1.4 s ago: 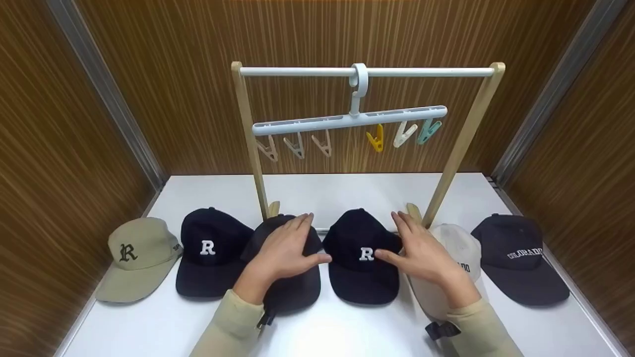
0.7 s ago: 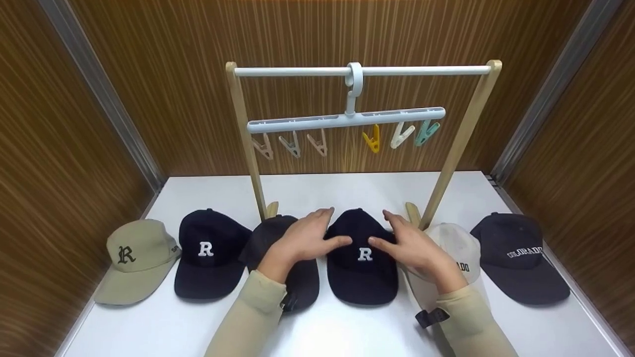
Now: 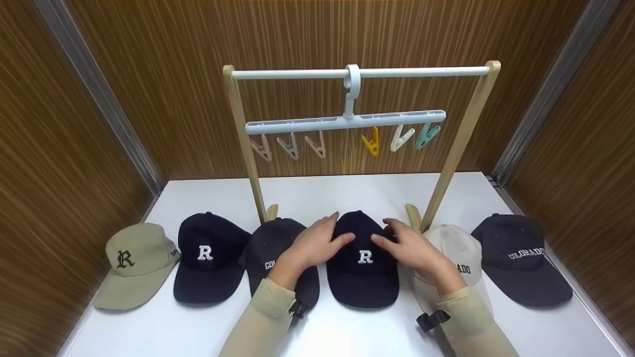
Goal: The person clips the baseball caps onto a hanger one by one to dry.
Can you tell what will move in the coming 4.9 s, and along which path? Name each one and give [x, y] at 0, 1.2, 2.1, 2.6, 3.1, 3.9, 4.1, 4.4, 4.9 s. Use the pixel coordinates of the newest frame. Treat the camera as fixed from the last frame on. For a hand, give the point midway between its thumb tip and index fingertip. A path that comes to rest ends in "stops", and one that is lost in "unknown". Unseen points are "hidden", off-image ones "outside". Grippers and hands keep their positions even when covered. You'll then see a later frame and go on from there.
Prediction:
black cap with white R: [361, 258] [361, 261] [360, 260] [361, 260] [360, 259] [363, 252] [362, 247] [363, 239] [366, 227]
left hand: [350, 220] [351, 224] [353, 227] [353, 228] [353, 225] [356, 217] [356, 213] [357, 205] [359, 190]
right hand: [382, 224] [381, 231] [382, 230] [381, 227] [380, 227] [385, 221] [385, 217] [386, 210] [388, 197]

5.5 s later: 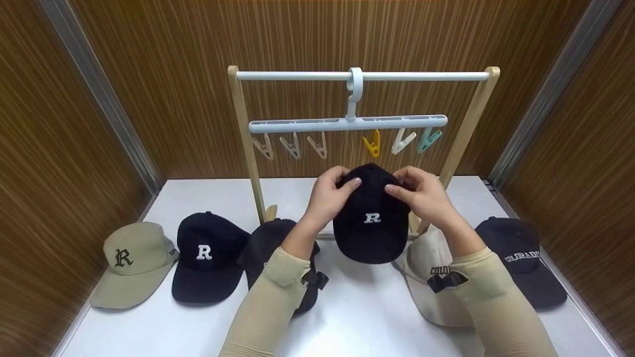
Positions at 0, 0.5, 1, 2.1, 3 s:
black cap with white R: [371, 213] [373, 208] [371, 203] stops
left hand: [364, 177] [366, 171] [366, 164] stops
right hand: [393, 184] [396, 178] [396, 172] [402, 159] [413, 133]

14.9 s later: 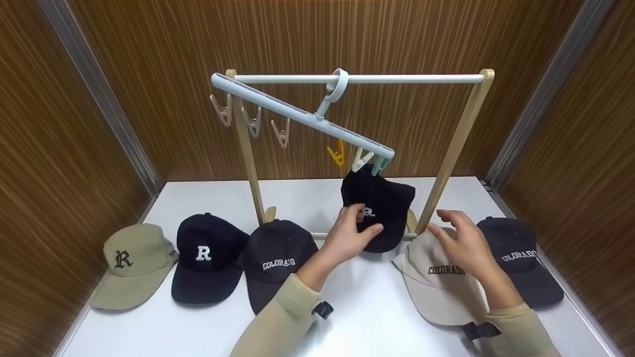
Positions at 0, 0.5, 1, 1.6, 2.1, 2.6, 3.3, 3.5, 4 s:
left hand: [377, 212] [389, 219] [406, 235] [415, 245] [420, 249] [421, 254] [418, 256] stops
right hand: [438, 217] [446, 218] [446, 223] [447, 226] [450, 228] [452, 230] [447, 232] [444, 233] [438, 234]

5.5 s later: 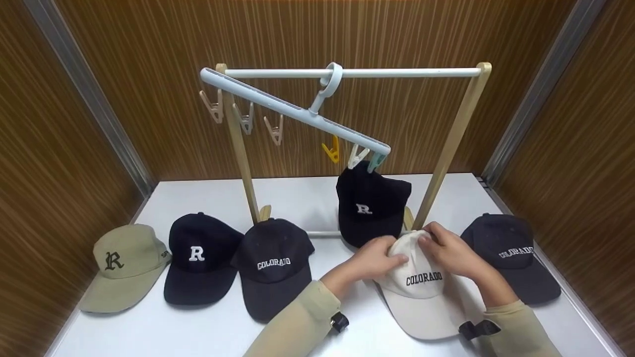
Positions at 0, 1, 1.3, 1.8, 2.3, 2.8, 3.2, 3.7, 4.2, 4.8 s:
white COLORADO cap: [420, 284] [404, 285] [399, 286] [391, 285] [383, 282] [376, 276] [372, 269] [366, 260] [359, 251] [355, 241]
left hand: [408, 253] [400, 248] [396, 248] [387, 248] [380, 244] [374, 241] [369, 235] [363, 226] [358, 216] [353, 207]
right hand: [424, 235] [421, 240] [420, 243] [417, 248] [413, 245] [408, 241] [400, 232] [393, 222] [385, 213] [378, 202]

